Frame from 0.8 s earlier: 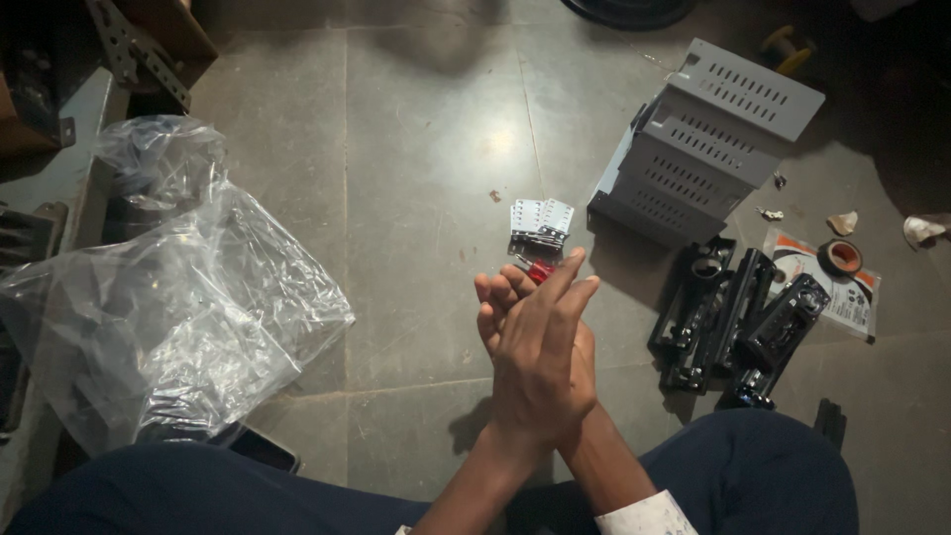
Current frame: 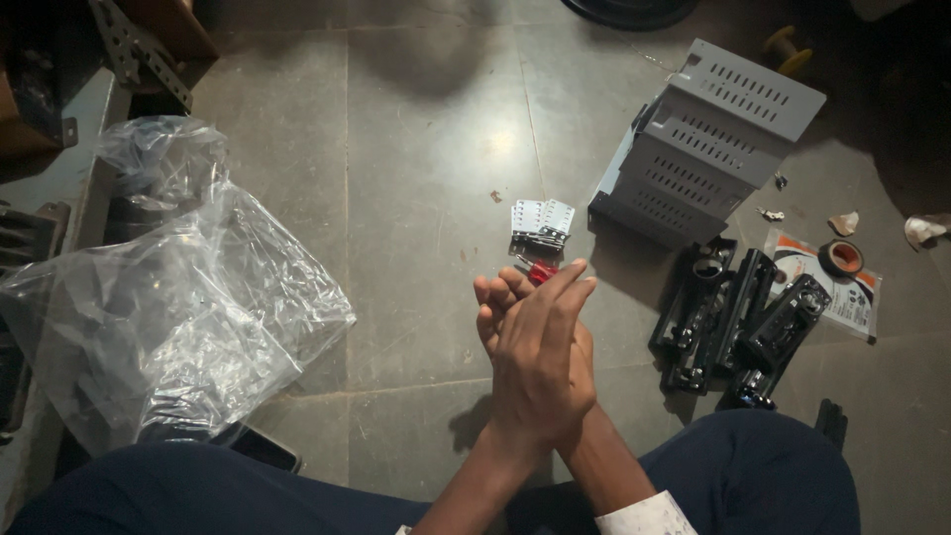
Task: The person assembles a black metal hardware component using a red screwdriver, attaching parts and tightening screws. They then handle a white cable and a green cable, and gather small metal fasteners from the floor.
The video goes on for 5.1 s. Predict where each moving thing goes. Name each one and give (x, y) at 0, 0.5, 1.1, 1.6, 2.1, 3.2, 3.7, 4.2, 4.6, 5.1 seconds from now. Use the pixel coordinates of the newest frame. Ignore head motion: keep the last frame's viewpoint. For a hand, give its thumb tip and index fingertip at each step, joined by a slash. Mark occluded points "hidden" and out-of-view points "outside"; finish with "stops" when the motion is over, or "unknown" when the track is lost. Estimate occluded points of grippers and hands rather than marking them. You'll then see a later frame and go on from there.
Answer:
left hand: (564, 339)/(578, 277) (568, 337)/(580, 279) (571, 335)/(585, 278) (582, 341)/(595, 287) (616, 355)/(627, 298) (636, 364)/(631, 305) stops
right hand: (570, 293)/(522, 277) (566, 296)/(520, 278) (569, 292)/(519, 276) (577, 282)/(532, 265) (614, 260)/(593, 260) (621, 265)/(588, 241) (619, 265)/(584, 243) (615, 267)/(582, 245) stops

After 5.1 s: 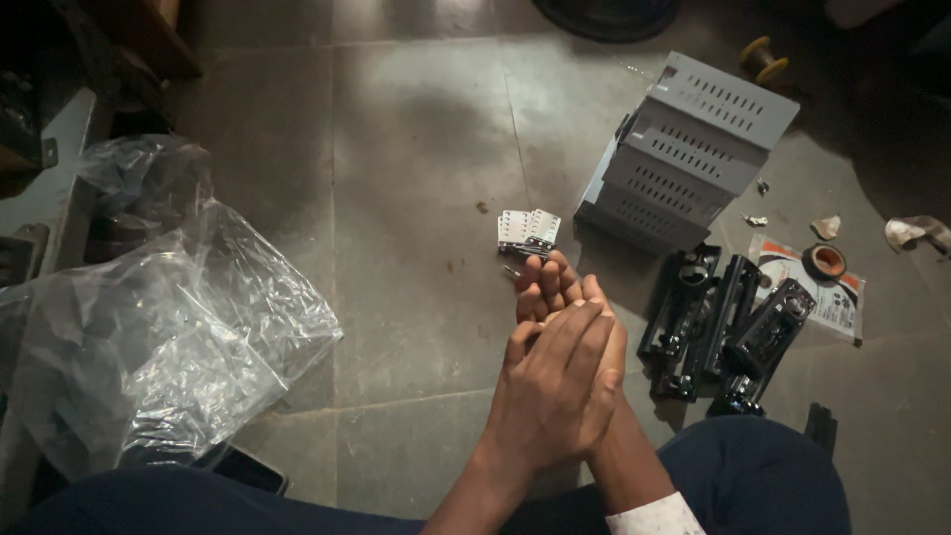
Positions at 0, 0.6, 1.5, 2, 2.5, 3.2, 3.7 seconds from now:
left hand: (613, 376)/(606, 317) (616, 372)/(609, 315) (613, 373)/(608, 316) (611, 374)/(606, 317) (574, 352)/(572, 304) (530, 315)/(514, 275) (554, 366)/(498, 249)

